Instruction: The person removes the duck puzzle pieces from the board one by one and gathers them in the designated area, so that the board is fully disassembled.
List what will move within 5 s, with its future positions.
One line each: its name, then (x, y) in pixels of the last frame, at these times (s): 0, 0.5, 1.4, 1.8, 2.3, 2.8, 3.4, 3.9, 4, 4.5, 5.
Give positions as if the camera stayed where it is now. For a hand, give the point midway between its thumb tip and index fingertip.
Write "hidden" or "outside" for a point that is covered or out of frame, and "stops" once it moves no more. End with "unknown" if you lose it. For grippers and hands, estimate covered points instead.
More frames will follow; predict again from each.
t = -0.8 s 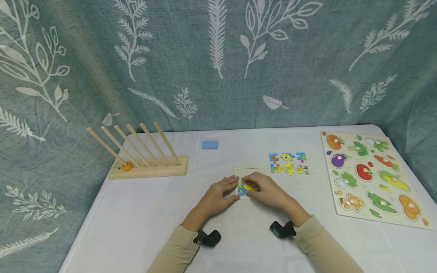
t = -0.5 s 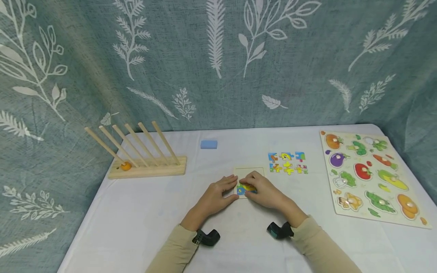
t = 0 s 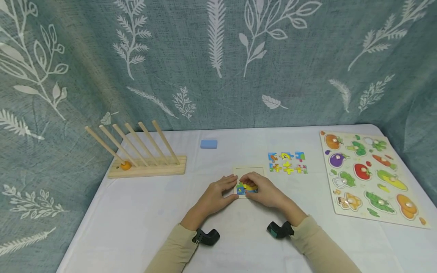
blue and green corner jigsaw piece: (241, 190) (241, 190) (247, 183) (269, 179) (275, 180) stops
right hand: (233, 186) (232, 186) (239, 179) (260, 176) (267, 177) (266, 177) (248, 182) (239, 189) (239, 189) (240, 187) (241, 184)

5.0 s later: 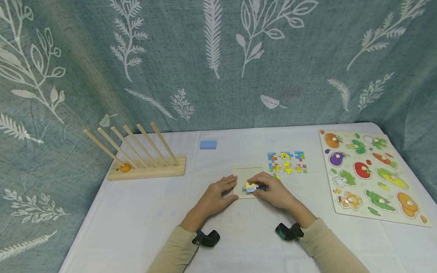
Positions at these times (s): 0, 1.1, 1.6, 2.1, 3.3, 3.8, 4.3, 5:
yellow and blue edge jigsaw piece: (251, 187) (288, 180) (289, 180) (291, 180) (291, 180) (291, 180) (291, 180) hidden
right hand: (240, 185) (279, 177) (281, 178) (282, 176) (249, 185) stops

